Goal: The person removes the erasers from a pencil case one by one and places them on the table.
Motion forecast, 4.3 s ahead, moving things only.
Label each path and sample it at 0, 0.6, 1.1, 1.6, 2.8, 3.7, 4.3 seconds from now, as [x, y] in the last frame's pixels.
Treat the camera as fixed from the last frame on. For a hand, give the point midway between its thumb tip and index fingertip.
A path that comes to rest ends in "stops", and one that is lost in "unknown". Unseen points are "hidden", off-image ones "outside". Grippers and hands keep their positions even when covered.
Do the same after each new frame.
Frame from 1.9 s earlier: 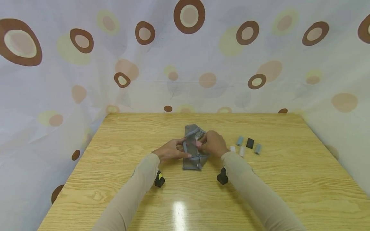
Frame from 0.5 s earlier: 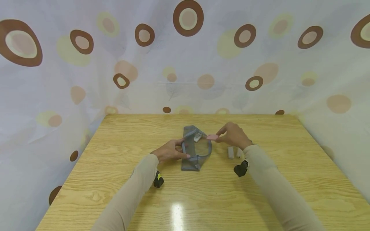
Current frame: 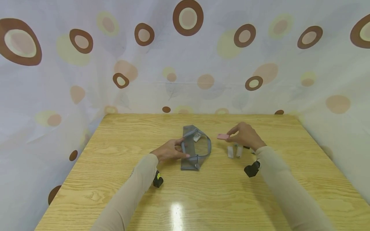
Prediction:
pink eraser: [223, 137] [238, 141] [246, 149] [250, 153] [251, 157] stops
right hand: [228, 137] [242, 142] [251, 150] [255, 154] [255, 159] [233, 142] [214, 141]

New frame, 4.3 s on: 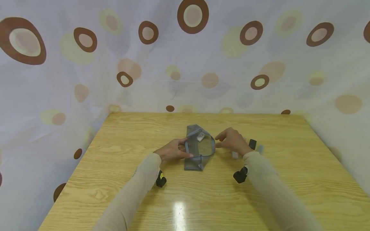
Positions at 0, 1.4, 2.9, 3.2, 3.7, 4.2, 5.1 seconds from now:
long white eraser: [201, 136] [201, 137] [201, 137] [204, 138] [204, 139] [205, 141] [244, 137]
right hand: [218, 141] [204, 137] [205, 141] [209, 141] [210, 143] [213, 143] [250, 139]

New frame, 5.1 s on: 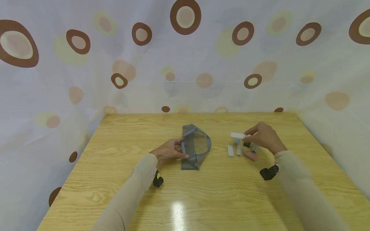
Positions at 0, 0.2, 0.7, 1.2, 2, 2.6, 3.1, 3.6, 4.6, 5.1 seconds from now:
long white eraser: [238, 135] [246, 139] [261, 147] [266, 156] stops
right hand: [244, 137] [252, 140] [267, 148] [272, 156] [272, 156] [244, 133] [214, 135] [201, 137] [198, 134] [196, 135]

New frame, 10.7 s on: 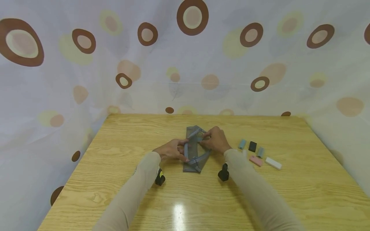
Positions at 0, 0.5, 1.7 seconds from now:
blue-green eraser: [199, 140] [205, 138] [255, 131]
right hand: [205, 139] [213, 137] [259, 131]

